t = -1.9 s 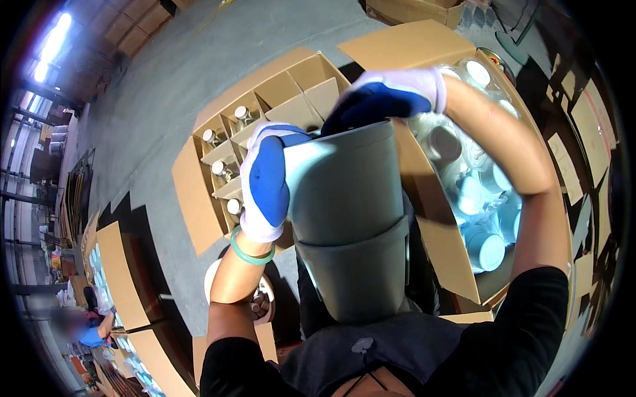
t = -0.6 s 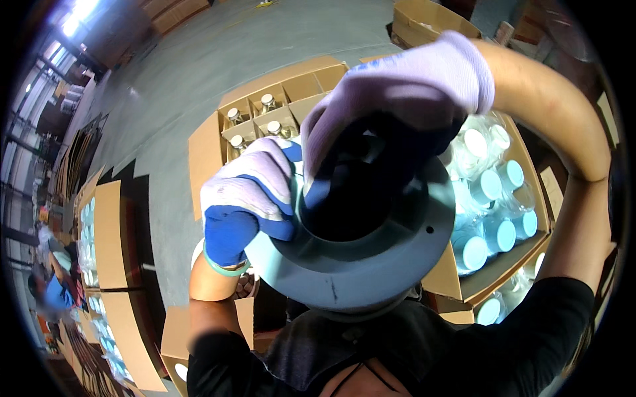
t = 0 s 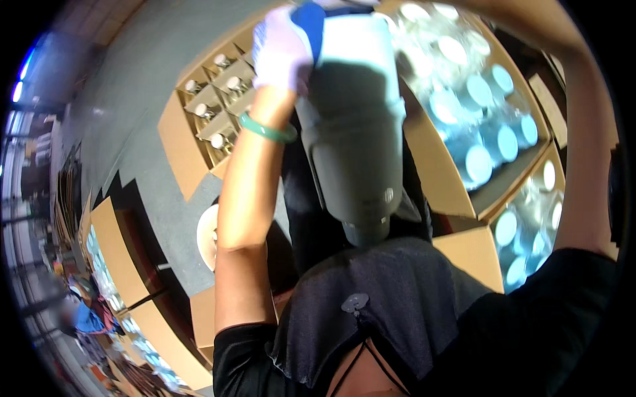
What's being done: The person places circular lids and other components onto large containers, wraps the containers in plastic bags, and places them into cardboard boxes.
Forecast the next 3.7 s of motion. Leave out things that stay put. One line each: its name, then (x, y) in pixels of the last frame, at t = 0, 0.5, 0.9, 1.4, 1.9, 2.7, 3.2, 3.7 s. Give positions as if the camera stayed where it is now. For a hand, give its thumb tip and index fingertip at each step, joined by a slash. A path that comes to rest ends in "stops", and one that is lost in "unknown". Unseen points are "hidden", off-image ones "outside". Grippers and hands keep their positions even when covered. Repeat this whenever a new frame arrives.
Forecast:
light blue thermos jug: (353, 124) (296, 143) (318, 123) (323, 105) (323, 105) (323, 105) (312, 121) (317, 108)
clear plastic bag: (407, 206) (372, 157) outside outside outside (313, 73) (303, 79) (453, 115)
left hand: (312, 11)/(306, 20) (180, 91)/(198, 97) (231, 48)/(242, 59) outside outside (297, 194)/(298, 179) (294, 195)/(281, 178) (321, 88)/(312, 11)
right hand: (316, 41)/(315, 45) (397, 196)/(392, 181) outside outside outside (406, 141)/(391, 133) (364, 170)/(354, 147) (390, 81)/(357, 66)

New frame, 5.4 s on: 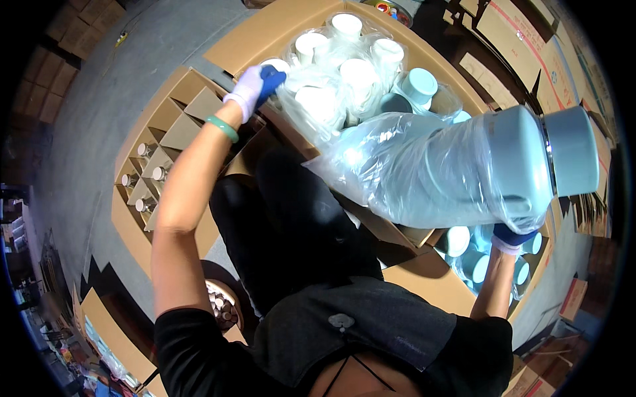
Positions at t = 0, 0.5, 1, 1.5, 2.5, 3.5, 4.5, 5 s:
light blue thermos jug: (477, 169) (403, 67) (309, 97) (306, 80) stops
clear plastic bag: (427, 171) (366, 90) (309, 115) (310, 112) (311, 107) stops
white thermos jug: (316, 105) (216, 39) (121, 124) (166, 205) (229, 231) (203, 240) (196, 215) (206, 214)
clear plastic bag: (306, 117) (133, 35) (96, 105) (103, 229) (150, 212) hidden (282, 231) (282, 231)
round white lid with black center: hidden hidden hidden hidden hidden (149, 169) (158, 149) (157, 126)
right hand: (514, 195)/(527, 187) (458, 89)/(452, 75) (314, 135)/(318, 115) (233, 202)/(231, 160) (289, 284)/(257, 270) (283, 224)/(268, 211) (190, 100)/(169, 99) (175, 83)/(168, 94)

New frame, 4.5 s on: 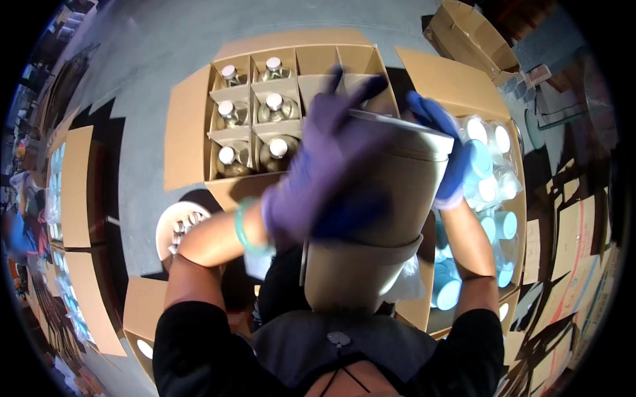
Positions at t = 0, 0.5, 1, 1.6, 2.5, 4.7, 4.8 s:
white thermos jug: (368, 218) (362, 217) (362, 217) (362, 217) (370, 235) (411, 329) (411, 329)
round white lid with black center: (397, 127) (380, 88) (372, 109) (373, 108) (375, 108) (511, 59) (512, 53)
silvery glass thermos liner: (277, 107) (277, 107) (276, 107) (421, 68) hidden hidden hidden
left hand: (351, 157)/(361, 96) (361, 58)/(376, 31) (286, 104)/(273, 90) (360, 54)/outside (373, 164)/(388, 156) (446, 50)/outside (436, 51)/outside
right hand: (459, 129)/(428, 92) (426, 77)/(395, 67) (405, 99)/(408, 97) (435, 31)/(398, 20) (386, 110)/(376, 114) unknown

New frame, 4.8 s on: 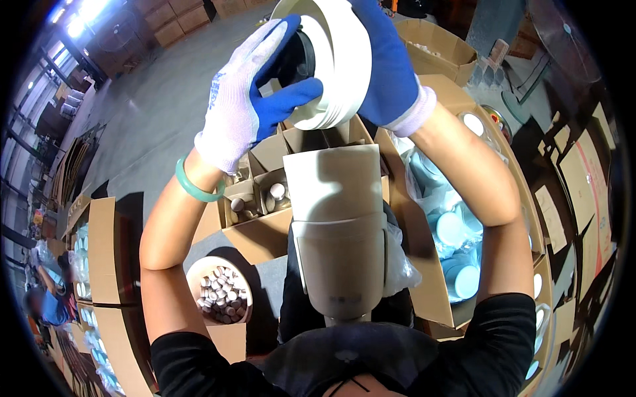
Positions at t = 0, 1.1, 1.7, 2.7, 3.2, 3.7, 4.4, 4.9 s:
white thermos jug: (337, 231) (339, 222) (336, 225) (340, 215) (339, 219) (339, 223) (339, 231) (356, 254)
round white lid with black center: (324, 60) (334, 142) (332, 150) (338, 144) (341, 149) (341, 151) (340, 157) (369, 184)
left hand: (306, 81)/(291, 24) (298, 143)/(310, 129) (278, 134)/(309, 132) (278, 128)/(308, 127) (287, 133)/(321, 122) (301, 141)/(319, 126) (287, 134)/(303, 154) (328, 186)/(328, 168)
right hand: (353, 2)/outside (365, 145)/(344, 133) (366, 116)/(334, 123) (371, 130)/(346, 121) (374, 122)/(346, 119) (368, 138)/(347, 126) (353, 138)/(334, 143) (371, 166)/(359, 158)

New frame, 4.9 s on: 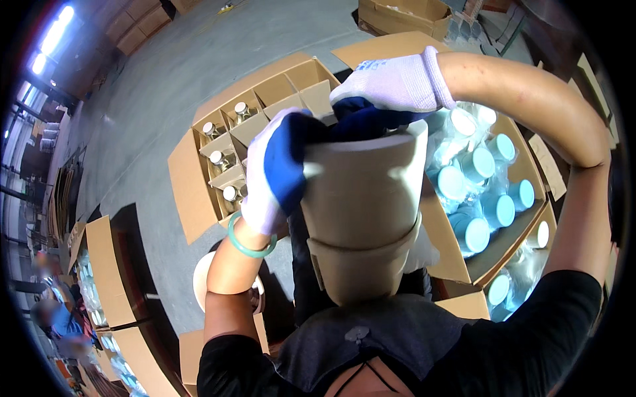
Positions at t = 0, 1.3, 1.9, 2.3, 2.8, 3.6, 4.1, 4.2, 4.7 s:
white thermos jug: (363, 218) (340, 195) (340, 195) (340, 195) (333, 200) (323, 159) (339, 143) (339, 155) (547, 251)
clear plastic bag: (422, 250) (327, 61) (317, 83) (292, 154) (322, 178) (362, 215) (387, 153) (358, 187) (544, 266)
round white lid with black center: (363, 142) (322, 118) (322, 118) hidden hidden hidden hidden hidden hidden
left hand: (321, 147)/(318, 128) (293, 69)/(281, 37) (253, 116)/(258, 99) (310, 269)/(314, 255) (326, 293)/(325, 275) (323, 64)/(319, 18) (344, 46)/(349, 22) (365, 59)/(373, 35) (462, 125)/(455, 42)
right hand: (363, 120)/(348, 115) (338, 64)/(326, 62) (377, 88)/(375, 56) (405, 207)/(401, 200) (388, 264)/(384, 251) (393, 183)/(383, 171) (400, 171)/(406, 141) (362, 187)/(370, 168) (546, 273)/(549, 269)

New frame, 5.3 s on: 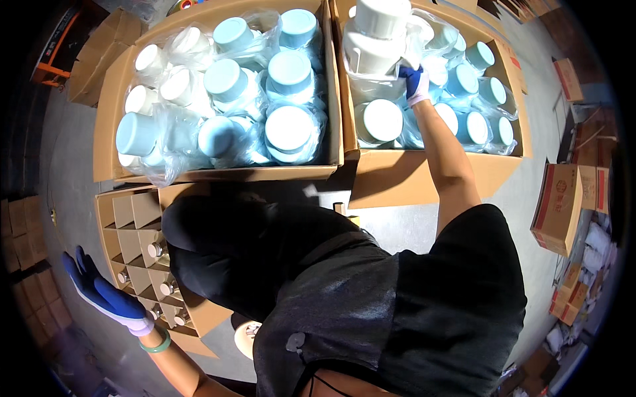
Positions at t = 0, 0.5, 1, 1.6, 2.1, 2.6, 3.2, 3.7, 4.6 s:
white thermos jug: (378, 50) (373, 68) (373, 68) (373, 68) hidden hidden hidden hidden hidden
clear plastic bag: (380, 74) (374, 86) (374, 86) hidden hidden hidden hidden hidden hidden
light blue thermos jug: (437, 124) (437, 124) (437, 120) outside (145, 314) (124, 352) (103, 335) (108, 337) (113, 338)
left hand: (91, 279)/(66, 259) (116, 271)/(92, 253) (128, 275)/(105, 260) (159, 220)/(163, 187) (104, 289)/(103, 274) (112, 312)/(107, 289) (108, 315)/(105, 290) (107, 344)/(97, 332) (109, 320)/(105, 297)
right hand: (400, 70)/(402, 58) (399, 137)/(398, 134) (400, 144)/(400, 143) (489, 36)/(432, 3) (191, 238)/(170, 250) (100, 285)/(94, 294) (90, 248)/(92, 259) (73, 220)/(66, 214) (42, 223)/(25, 201)

